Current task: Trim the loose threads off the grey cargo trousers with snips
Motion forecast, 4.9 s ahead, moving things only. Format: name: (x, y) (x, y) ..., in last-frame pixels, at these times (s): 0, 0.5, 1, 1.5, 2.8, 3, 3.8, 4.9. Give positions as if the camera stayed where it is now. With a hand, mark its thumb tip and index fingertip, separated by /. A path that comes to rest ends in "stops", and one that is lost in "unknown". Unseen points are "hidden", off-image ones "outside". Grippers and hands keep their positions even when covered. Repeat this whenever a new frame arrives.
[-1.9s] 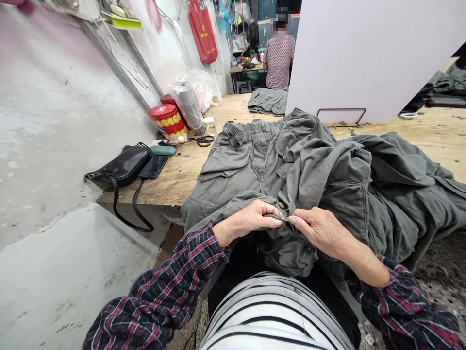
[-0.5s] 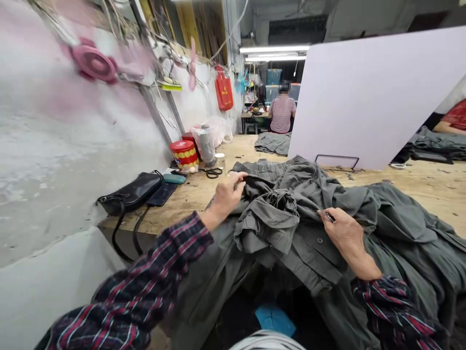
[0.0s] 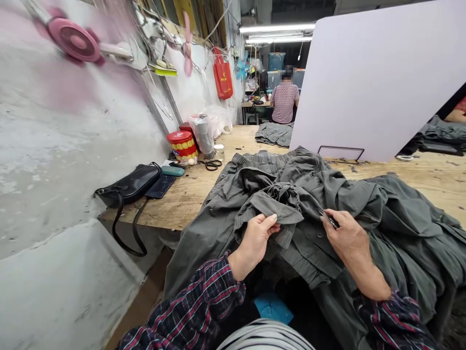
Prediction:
grey cargo trousers: (302, 228) (294, 227) (296, 227) (291, 225) (299, 230) (300, 236) (301, 244) (313, 239)
small metal thread snips: (331, 221) (288, 245) (283, 259) (288, 233) (341, 206) (333, 213) (345, 217) (411, 186)
left hand: (278, 216)/(276, 221) (277, 248)/(280, 247) (276, 252)/(280, 252) (268, 266)/(273, 262) (227, 202)/(231, 199) (235, 214)/(238, 206) (250, 229)/(246, 235) unknown
right hand: (323, 218)/(323, 212) (282, 242)/(277, 243) (288, 250)/(278, 243) (284, 234)/(280, 224) (340, 201)/(336, 192) (324, 213)/(321, 205) (334, 215)/(328, 208) (370, 187)/(363, 177)

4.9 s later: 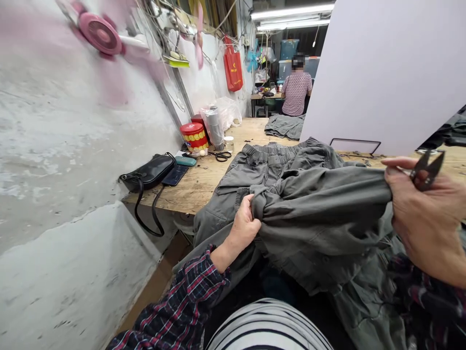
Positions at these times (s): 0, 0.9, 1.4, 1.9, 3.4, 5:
grey cargo trousers: (320, 224) (312, 229) (308, 236) (307, 236) (311, 228) (321, 246)
small metal thread snips: (425, 171) (315, 289) (345, 237) (333, 238) (299, 230) (450, 280)
right hand: (382, 173)/(376, 164) (298, 274)/(310, 286) (342, 232)/(338, 226) (326, 236)/(328, 227) (285, 227)/(291, 206) (422, 267)/(414, 256)

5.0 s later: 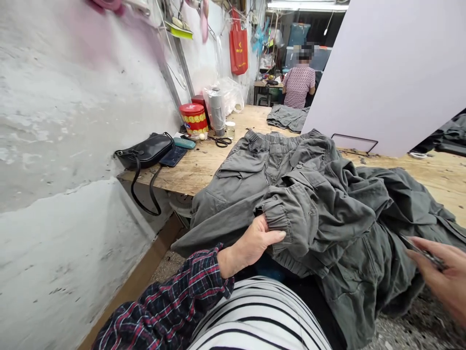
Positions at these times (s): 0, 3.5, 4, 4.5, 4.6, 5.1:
grey cargo trousers: (320, 224) (307, 223) (284, 213) (330, 223) (314, 240) (330, 250)
small metal thread snips: (427, 256) (444, 263) (407, 252) (378, 243) (373, 242) (390, 263)
left hand: (291, 235)/(294, 215) (201, 199)/(205, 199) (201, 208)/(201, 204) (231, 189)/(229, 184) (237, 189)/(233, 185) (266, 201)/(274, 188)
right hand: (405, 246)/(400, 237) (412, 258)/(420, 254) (300, 172)/(305, 179) (385, 229)/(392, 241) (370, 242)/(374, 252) (380, 255)/(383, 248)

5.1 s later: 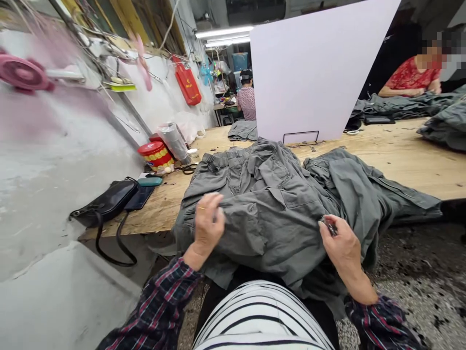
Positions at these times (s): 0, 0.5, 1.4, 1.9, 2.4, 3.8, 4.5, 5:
grey cargo trousers: (280, 233) (275, 222) (271, 213) (269, 214) (270, 215) (270, 217) (270, 220) (268, 216)
small metal thread snips: (330, 227) (289, 213) (276, 212) (287, 212) (284, 213) (281, 210) stops
left hand: (219, 210)/(221, 197) (266, 217)/(267, 217) (267, 201)/(265, 203) (264, 201)/(264, 202) (264, 202)/(265, 201) (263, 203)/(265, 200) (261, 203)/(260, 200) (261, 200)/(262, 199)
right hand: (321, 223)/(324, 217) (283, 212)/(283, 206) (285, 210)/(276, 212) (285, 215)/(288, 213) (283, 217)/(287, 216) (282, 212)/(286, 218) (281, 216)/(284, 221) (281, 213)/(284, 215)

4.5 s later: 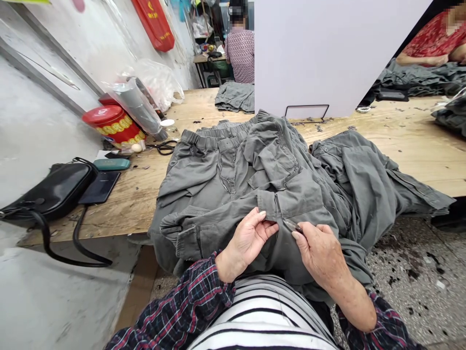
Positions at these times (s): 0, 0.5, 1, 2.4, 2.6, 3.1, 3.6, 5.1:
small metal thread snips: (293, 227) (292, 223) (291, 221) (290, 223) (303, 218) (305, 199) (307, 195) (308, 228)
left hand: (266, 213)/(266, 209) (269, 213)/(271, 210) (269, 214)/(272, 209) (273, 204)/(267, 211) (278, 202)/(271, 211) (288, 224)/(286, 224) (286, 227)/(279, 225) (267, 237)/(265, 246)
right hand: (294, 232)/(296, 235) (294, 229)/(296, 229) (294, 226)/(298, 233) (293, 229)/(296, 234) (297, 225)/(295, 225) (291, 205)/(296, 214) (293, 202)/(297, 211) (301, 225)/(299, 220)

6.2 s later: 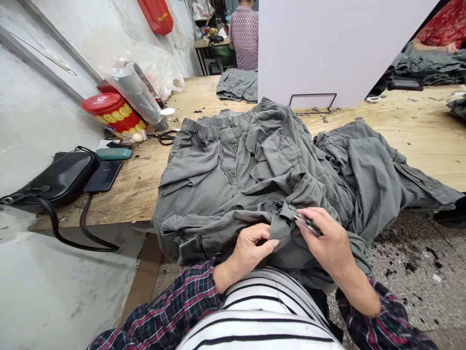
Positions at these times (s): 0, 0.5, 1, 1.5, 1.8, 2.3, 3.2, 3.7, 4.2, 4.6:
grey cargo trousers: (285, 238) (283, 233) (283, 234) (287, 236) (287, 235) (285, 236) (282, 237) (294, 242) (281, 168) (279, 195)
small metal thread snips: (307, 225) (301, 232) (289, 232) (308, 231) (310, 237) (296, 221) (303, 220) (327, 188) outside (314, 177)
left hand: (280, 243)/(277, 248) (279, 234)/(274, 235) (279, 235)/(273, 235) (284, 219)/(279, 207) (292, 218)/(291, 217) (287, 214)/(285, 212) (277, 246)/(276, 233) (268, 259)/(271, 263) (155, 127)/(171, 123) (201, 200)/(214, 195)
right hand: (303, 225)/(299, 214) (287, 230)/(290, 240) (294, 234)/(301, 245) (299, 227)/(299, 229) (299, 231)/(301, 231) (299, 223)/(304, 229) (308, 221)/(301, 208) (307, 191)/(313, 174) (410, 4)/(371, 51) (308, 173)/(309, 165)

